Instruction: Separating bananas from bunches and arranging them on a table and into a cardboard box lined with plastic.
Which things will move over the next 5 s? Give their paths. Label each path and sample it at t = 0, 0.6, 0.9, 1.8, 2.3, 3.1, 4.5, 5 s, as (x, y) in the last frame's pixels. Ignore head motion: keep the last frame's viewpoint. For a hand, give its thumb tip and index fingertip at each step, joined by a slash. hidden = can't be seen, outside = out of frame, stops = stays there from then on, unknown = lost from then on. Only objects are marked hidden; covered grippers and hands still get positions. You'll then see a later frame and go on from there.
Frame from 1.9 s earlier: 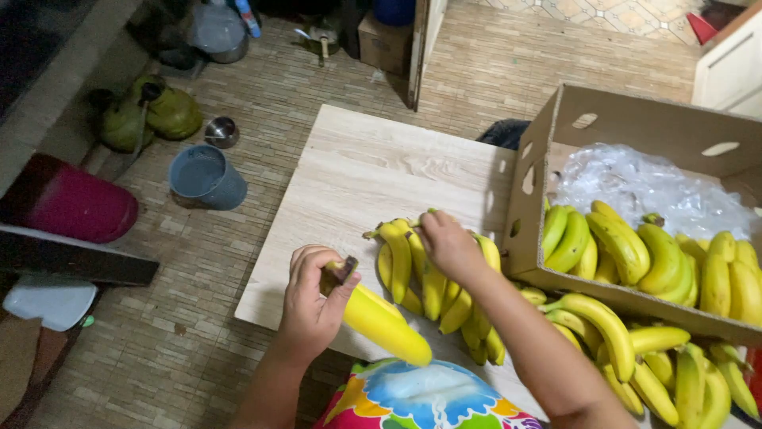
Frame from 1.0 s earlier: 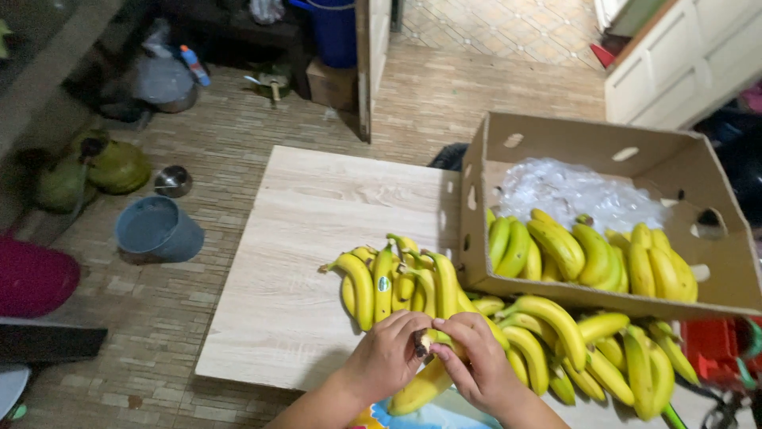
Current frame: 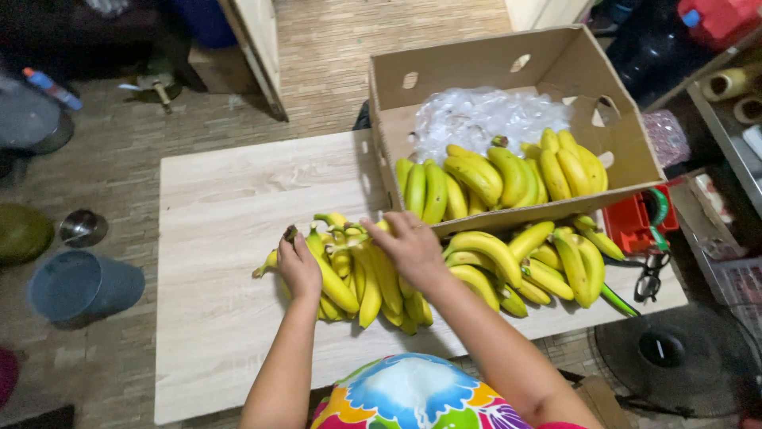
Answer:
small yellow banana bunch: (330, 282) (304, 285) (302, 265) (288, 272) stops
greenish banana bunch with sticker: (425, 191) (425, 191) (420, 185) (479, 157) (377, 319) (357, 339) (319, 368) (259, 394)
left hand: (296, 235)/(290, 232) (307, 277)/(279, 269) (323, 271)/(285, 263) (328, 252)/(285, 236) (407, 255)/(399, 240) (354, 295)/(343, 277) (319, 314)/(308, 285) (225, 333)/(212, 331)
right hand: (374, 240)/(367, 227) (468, 200)/(468, 177) (447, 212)/(404, 191) (529, 183)/(498, 105) (397, 246)/(380, 231) (356, 298)/(346, 282) (314, 307)/(309, 296) (375, 215)/(379, 207)

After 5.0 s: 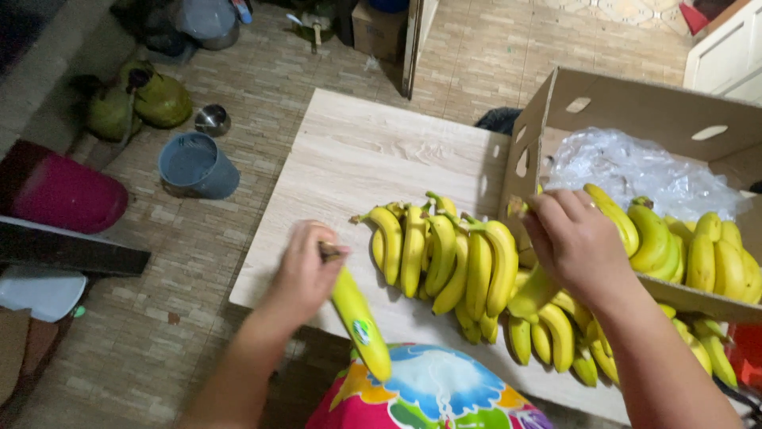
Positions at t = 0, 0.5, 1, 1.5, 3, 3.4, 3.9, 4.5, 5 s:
greenish banana bunch with sticker: (356, 319) (384, 309) (446, 311) (372, 322) hidden hidden hidden hidden hidden
yellow banana bunch with sticker: (633, 232) (633, 232) (633, 232) (633, 232) (621, 219) (624, 197) (615, 195) (652, 209) (474, 342)
greenish banana: (536, 288) (441, 258) (456, 258) stops
greenish banana: hidden hidden hidden (526, 329) (393, 298) stops
left hand: (345, 255)/(334, 248) (392, 270)/(368, 251) (448, 323)/(448, 298) (356, 307)/(362, 304) (375, 297)/(352, 269) (365, 280)/(345, 255) (363, 289)/(345, 263) (484, 254)/(472, 206) (513, 324)/(527, 234)
right hand: (528, 215)/(534, 209) (420, 252)/(435, 215) (439, 326)/(431, 318) (523, 336)/(527, 334) (592, 243)/(634, 226) (619, 203)/(642, 180) (628, 234)/(635, 205) (717, 195)/(706, 164) (503, 293)/(493, 279)

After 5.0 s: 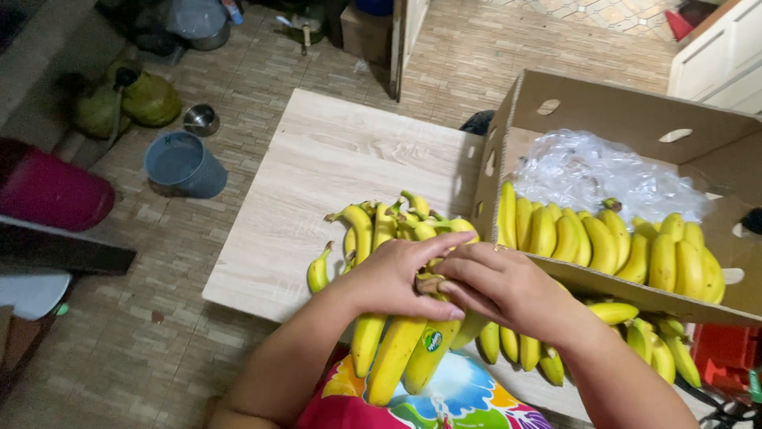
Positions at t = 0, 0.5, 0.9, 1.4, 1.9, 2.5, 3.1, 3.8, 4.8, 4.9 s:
yellow banana bunch with sticker: (411, 334) (281, 356) (218, 370) (222, 346) (198, 361) (210, 346) (210, 344) (169, 359) (173, 294) (205, 297)
small greenish banana: hidden (372, 259) (325, 269) hidden hidden hidden hidden hidden hidden hidden
yellow banana with sticker: hidden hidden hidden hidden (335, 315) (295, 267) (294, 254) stops
short yellow banana: hidden hidden hidden hidden hidden hidden (281, 287) (312, 267) (310, 251) (310, 251)
left hand: (457, 317)/(474, 230) (285, 306)/(279, 290) (236, 327)/(225, 303) (249, 301)/(228, 266) (223, 299)/(222, 298) (230, 305)/(210, 289) (260, 288)/(251, 282) (186, 304)/(178, 303) (181, 241)/(185, 235) (212, 239)/(215, 237)
right hand: (447, 286)/(438, 272) (367, 204)/(363, 193) (311, 230)/(316, 226) (239, 294)/(231, 277) (288, 260)/(288, 249) (262, 241)/(276, 224) (225, 276)/(233, 267) (285, 230)/(290, 222) (296, 216)/(298, 202) (293, 225)/(298, 212)

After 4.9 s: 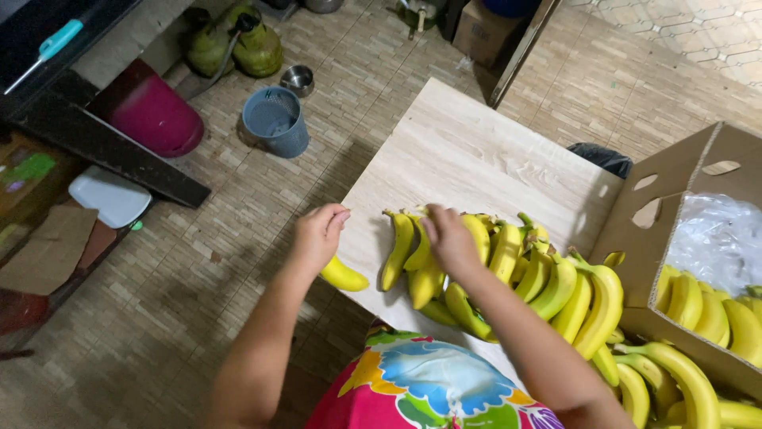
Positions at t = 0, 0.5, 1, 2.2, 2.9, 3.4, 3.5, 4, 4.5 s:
yellow banana bunch with sticker: (341, 274) (364, 240) (382, 239) stops
ripe yellow banana bunch with sticker: hidden hidden outside outside outside (599, 377) (582, 376) (443, 347) (362, 317)
yellow banana with sticker: hidden hidden hidden hidden hidden hidden hidden (572, 395) (461, 271)
left hand: (346, 215)/(347, 213) (321, 257)/(326, 252) (341, 267)/(316, 266) (647, 306)/(657, 283) outside (613, 384)/(606, 276) (590, 381)/(604, 282) (441, 331)/(451, 285) (359, 302)/(336, 250)
right hand: (423, 221)/(427, 208) (441, 266)/(450, 237) outside outside outside (586, 346)/(578, 312) (564, 342)/(551, 317) (475, 330)/(468, 311) (458, 219)/(466, 216)

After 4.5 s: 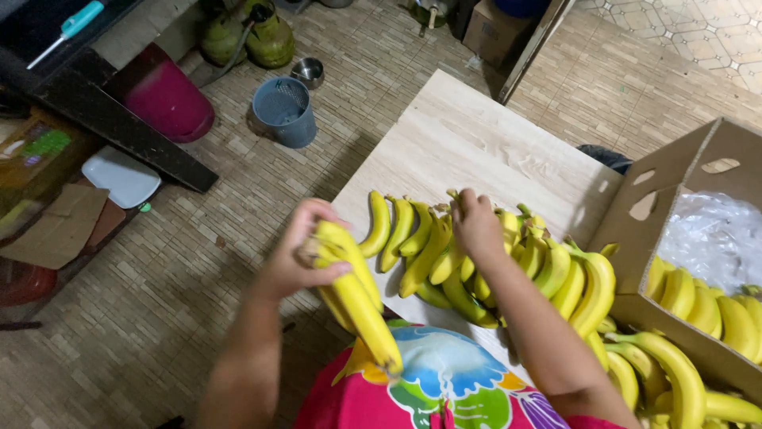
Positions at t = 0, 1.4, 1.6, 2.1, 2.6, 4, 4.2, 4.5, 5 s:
ripe yellow banana bunch with sticker: (351, 286) (390, 305) (393, 303) (322, 270) (383, 238) (398, 232) stops
large yellow banana bunch: (687, 298) (687, 298) (687, 298) (687, 298) (687, 298) (687, 298) (688, 302) (697, 287) (695, 285)
yellow banana: hidden hidden hidden (435, 241) (408, 234) hidden hidden hidden hidden
left hand: (349, 270)/(329, 221) (402, 235)/(411, 253) (404, 243)/(408, 249) (340, 214)/(338, 212) (379, 189)/(386, 199) (484, 251)/(481, 240) (487, 264)/(485, 253) (480, 267)/(479, 257) (475, 272)/(472, 263)
right hand: (451, 205)/(460, 204) (399, 253)/(392, 222) (406, 255)/(401, 237) (414, 194)/(410, 185) (410, 223)/(415, 199) (699, 321)/(642, 297) (698, 323)/(648, 298) (717, 308)/(690, 275) (725, 311)/(696, 273)

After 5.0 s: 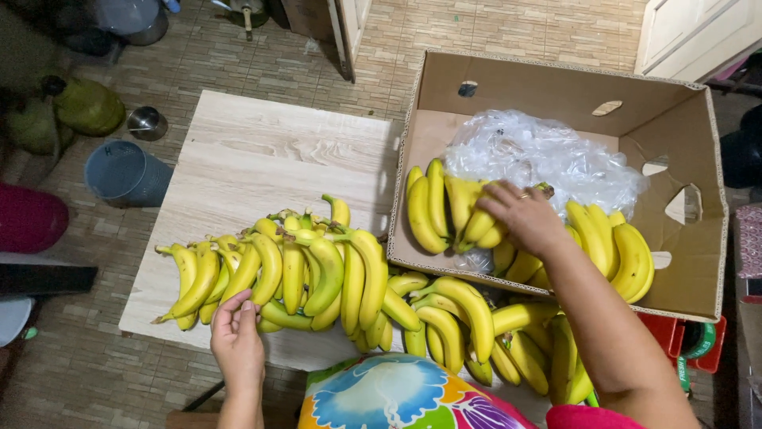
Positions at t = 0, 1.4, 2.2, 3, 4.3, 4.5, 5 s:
large yellow banana bunch: (479, 214) (412, 321) (230, 428) outside (57, 426) (53, 426) outside
yellow banana: hidden hidden hidden hidden hidden (91, 400) (251, 278)
left hand: (247, 304)/(246, 294) (410, 349)/(405, 217) (244, 350)/(233, 317) (120, 425)/(106, 397) (76, 377)/(54, 358) (89, 366)/(60, 353) (73, 364)/(65, 355)
right hand: (511, 227)/(475, 203) (487, 295)/(469, 235) (234, 367)/(229, 347) outside/(103, 415) (68, 366)/(38, 336) (62, 363)/(52, 352) (235, 240)/(240, 227)

